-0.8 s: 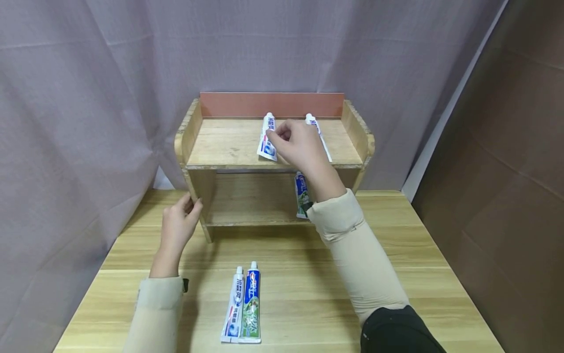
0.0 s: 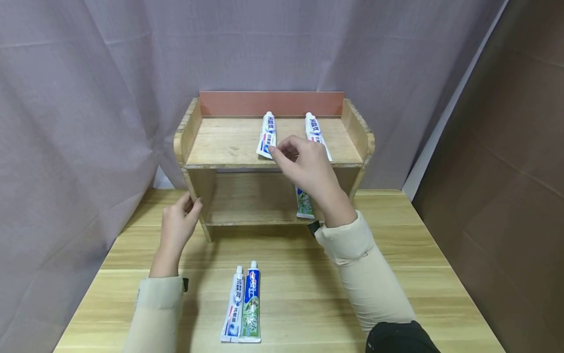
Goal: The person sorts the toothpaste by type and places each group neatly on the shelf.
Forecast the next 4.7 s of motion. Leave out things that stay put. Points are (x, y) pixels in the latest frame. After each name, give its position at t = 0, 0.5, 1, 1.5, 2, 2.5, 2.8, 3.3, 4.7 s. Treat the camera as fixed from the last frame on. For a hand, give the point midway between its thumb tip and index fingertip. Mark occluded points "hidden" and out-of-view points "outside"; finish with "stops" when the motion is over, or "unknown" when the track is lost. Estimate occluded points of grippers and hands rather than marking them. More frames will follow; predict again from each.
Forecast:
right hand: (283, 153) (283, 158) (282, 165) (280, 177) (280, 188) (277, 198) (278, 202) (280, 206) (280, 219)

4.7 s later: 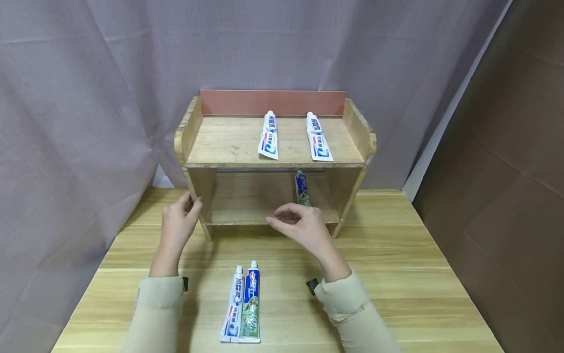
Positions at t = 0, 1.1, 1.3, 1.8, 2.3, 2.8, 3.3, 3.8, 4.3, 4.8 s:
right hand: (280, 218) (270, 248) (269, 254) (268, 262) (267, 274) (266, 284) (267, 287) (266, 287) stops

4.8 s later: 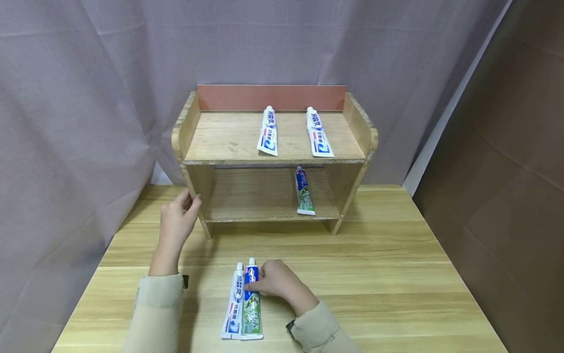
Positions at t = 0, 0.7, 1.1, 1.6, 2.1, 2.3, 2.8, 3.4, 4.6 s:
blue and green toothpaste tube: (252, 300) (252, 300) (252, 300) (252, 299) (252, 300) (255, 298) (256, 298) (256, 298) (263, 286)
right hand: (264, 287) (264, 288) (263, 289) (262, 289) (264, 288) (265, 287) (267, 285) (268, 285) (273, 275)

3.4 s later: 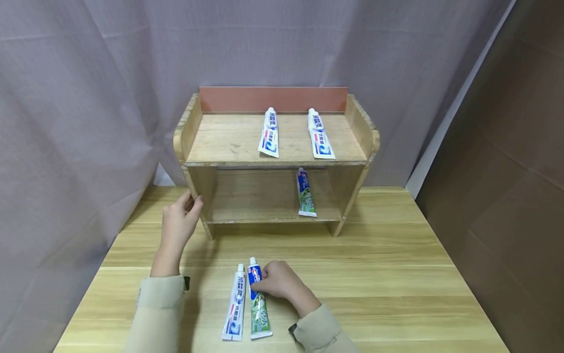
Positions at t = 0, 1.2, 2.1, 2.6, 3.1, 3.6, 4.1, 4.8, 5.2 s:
blue and green toothpaste tube: (257, 299) (264, 288) (266, 285) (266, 285) (266, 284) (267, 280) (267, 277) (268, 270) (268, 264)
right hand: (269, 286) (274, 277) (275, 273) (274, 273) (274, 272) (275, 269) (275, 266) (276, 259) (277, 254)

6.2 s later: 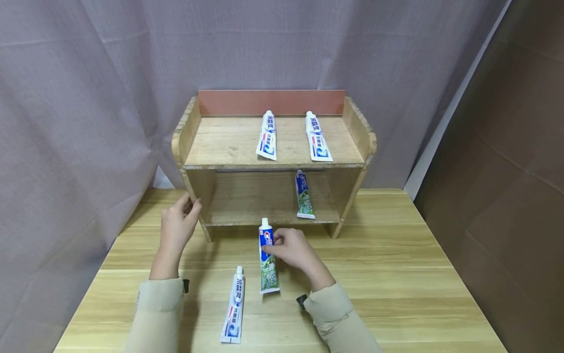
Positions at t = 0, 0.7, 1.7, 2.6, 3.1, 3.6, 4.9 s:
blue and green toothpaste tube: (268, 256) (266, 247) (265, 223) (266, 213) (266, 205) stops
right hand: (277, 246) (276, 238) (276, 215) (277, 205) (276, 197) (275, 194) (276, 191)

